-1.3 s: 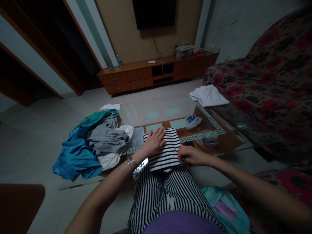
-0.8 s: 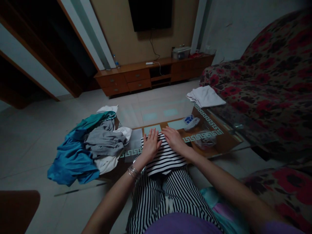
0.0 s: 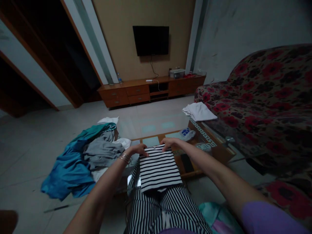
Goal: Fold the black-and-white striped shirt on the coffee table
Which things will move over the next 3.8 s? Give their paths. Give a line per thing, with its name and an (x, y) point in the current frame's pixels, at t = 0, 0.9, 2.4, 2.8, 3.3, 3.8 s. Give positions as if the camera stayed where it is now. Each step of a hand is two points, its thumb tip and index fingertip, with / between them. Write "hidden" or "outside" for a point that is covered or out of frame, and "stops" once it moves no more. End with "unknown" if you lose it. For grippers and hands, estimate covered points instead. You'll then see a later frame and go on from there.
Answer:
black-and-white striped shirt: (159, 169) (158, 157) (160, 164) (158, 165) (160, 160) (162, 164)
left hand: (148, 156)/(146, 151) (154, 176)/(159, 170) (144, 155)/(138, 152) (142, 162)/(140, 150) (166, 171)/(163, 160) (153, 147)/(151, 144)
right hand: (161, 148)/(161, 145) (180, 160)/(176, 158) (159, 143)/(157, 143) (154, 145)/(152, 141) (184, 156)/(185, 157) (176, 170)/(176, 169)

